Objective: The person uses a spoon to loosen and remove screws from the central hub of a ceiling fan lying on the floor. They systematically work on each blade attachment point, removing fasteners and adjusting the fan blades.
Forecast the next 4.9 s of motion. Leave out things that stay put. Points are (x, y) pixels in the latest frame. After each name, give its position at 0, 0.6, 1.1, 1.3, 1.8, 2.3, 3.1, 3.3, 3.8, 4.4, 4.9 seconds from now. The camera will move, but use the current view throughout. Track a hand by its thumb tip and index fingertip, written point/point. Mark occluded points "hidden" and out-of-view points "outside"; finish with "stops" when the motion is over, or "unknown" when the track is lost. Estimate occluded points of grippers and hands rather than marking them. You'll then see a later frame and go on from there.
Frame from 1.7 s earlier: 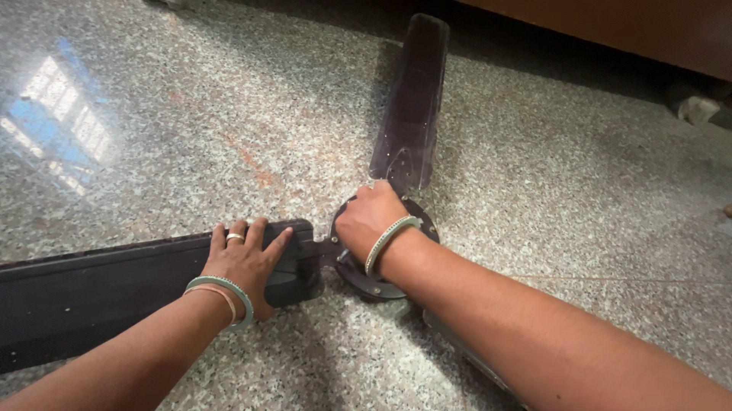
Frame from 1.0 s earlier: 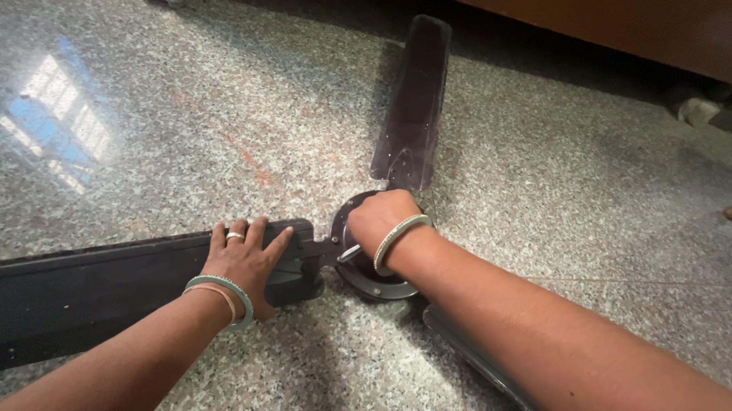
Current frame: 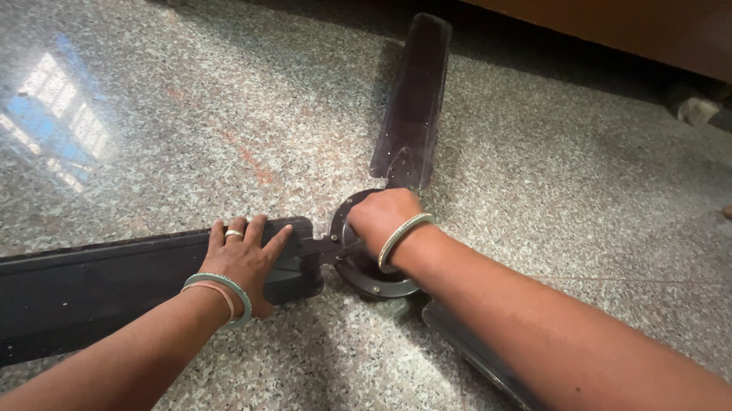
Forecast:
steel spoon: (355, 245) (367, 234) (353, 237) (358, 237) (354, 242) (351, 236) (350, 224) (349, 223) (349, 232) (353, 235) (347, 240)
right hand: (369, 228)/(367, 232) (382, 229)/(368, 211) (337, 216)/(347, 218) (357, 206)/(367, 220) (360, 223)/(371, 222) (359, 242)/(357, 234) (353, 226)/(350, 196) (344, 224)/(339, 194) (344, 218)/(340, 205) (358, 222)/(351, 223) (332, 218)/(342, 213)

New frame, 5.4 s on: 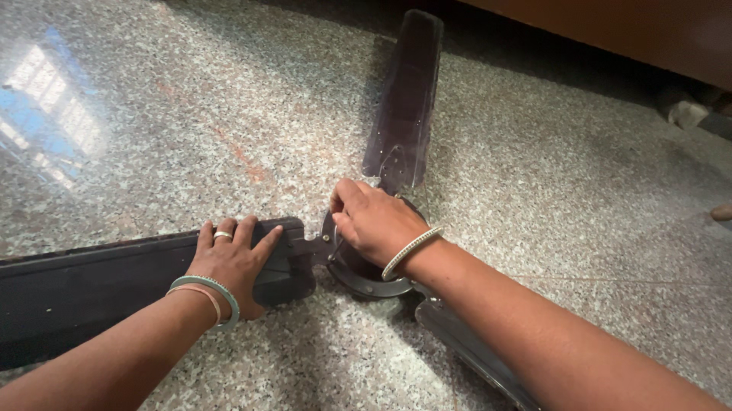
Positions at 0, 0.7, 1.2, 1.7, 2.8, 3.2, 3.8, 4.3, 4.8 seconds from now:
steel spoon: (337, 235) (337, 231) (336, 231) (341, 233) (345, 216) (346, 208) (337, 219) (339, 225) (340, 229)
left hand: (258, 320)/(278, 226) (258, 323)/(277, 226) (258, 320)/(276, 227) (258, 322)/(277, 228) (285, 294)/(281, 209) (328, 197)/(337, 182) (330, 211)/(336, 204) (327, 214)/(328, 207) (329, 226)/(327, 216)
right hand: (336, 219)/(342, 206) (351, 227)/(333, 209) (341, 210)/(333, 199) (355, 213)/(340, 207) (341, 218)/(334, 214) (348, 227)/(330, 223) (334, 240)/(343, 214) (343, 240)/(356, 224) (346, 241)/(354, 232)

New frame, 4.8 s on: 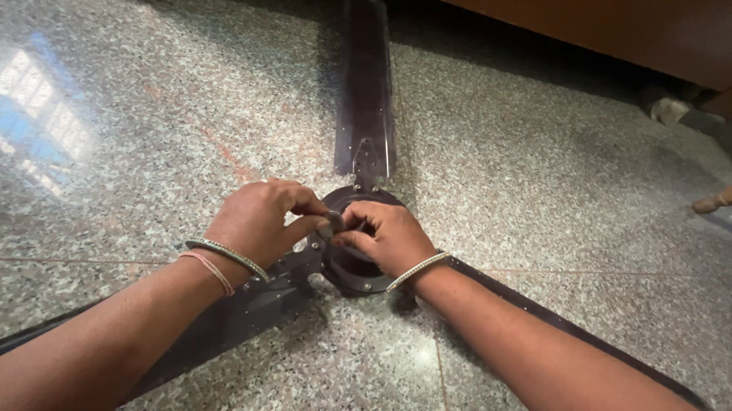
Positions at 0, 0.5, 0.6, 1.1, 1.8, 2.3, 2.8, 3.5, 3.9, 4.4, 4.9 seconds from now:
dark brown three-blade ceiling fan: (360, 240) (360, 241) (362, 241) (368, 241) (374, 238) (381, 237) (378, 237) (372, 231) (368, 233) stops
steel spoon: (332, 228) (339, 239) (340, 241) (357, 255) (369, 253) (375, 252) (377, 253) (395, 349) (403, 397) (385, 354) (374, 268)
left hand: (320, 226)/(319, 216) (326, 241)/(325, 228) (328, 244)/(322, 233) (346, 262)/(338, 251) (359, 261)/(349, 249) (368, 255)/(354, 250) (370, 252)/(367, 244) (321, 269)/(319, 231) (300, 317)/(301, 259) (281, 333)/(270, 261) (285, 332)/(276, 267)
right hand: (337, 240)/(345, 232) (352, 247)/(351, 237) (352, 249)/(352, 241) (367, 264)/(367, 251) (382, 263)/(376, 241) (363, 267)/(381, 237) (373, 259)/(388, 234) (409, 263)/(380, 247) (386, 360)/(393, 325) (395, 363)/(402, 356) (398, 276)/(379, 260)

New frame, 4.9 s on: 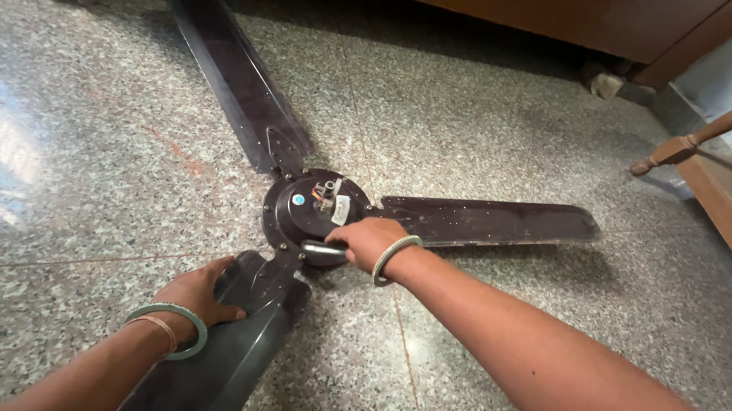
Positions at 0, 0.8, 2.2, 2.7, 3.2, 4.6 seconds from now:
steel spoon: (326, 249) (311, 249) (304, 255) (320, 250) (345, 277) (305, 302)
right hand: (349, 255)/(331, 241) (332, 235)/(333, 241) (321, 246)/(330, 252) (317, 266)/(332, 267) (344, 278)/(342, 282) (297, 275)/(300, 261)

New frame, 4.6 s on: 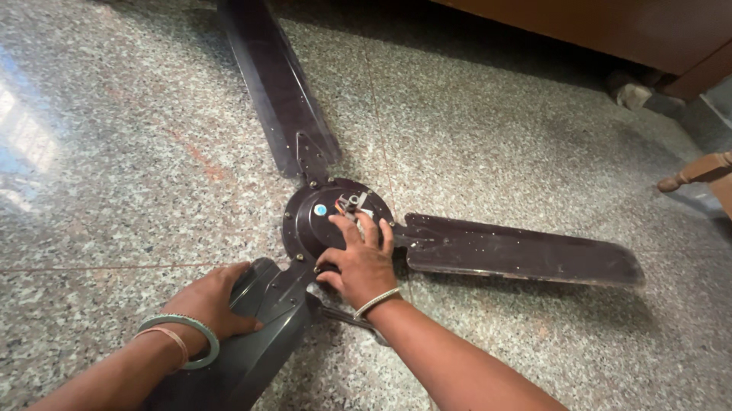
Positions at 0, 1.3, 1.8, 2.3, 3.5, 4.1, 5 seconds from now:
left hand: (256, 329)/(244, 263) (248, 332)/(236, 266) (246, 327)/(235, 263) (237, 326)/(229, 265) stops

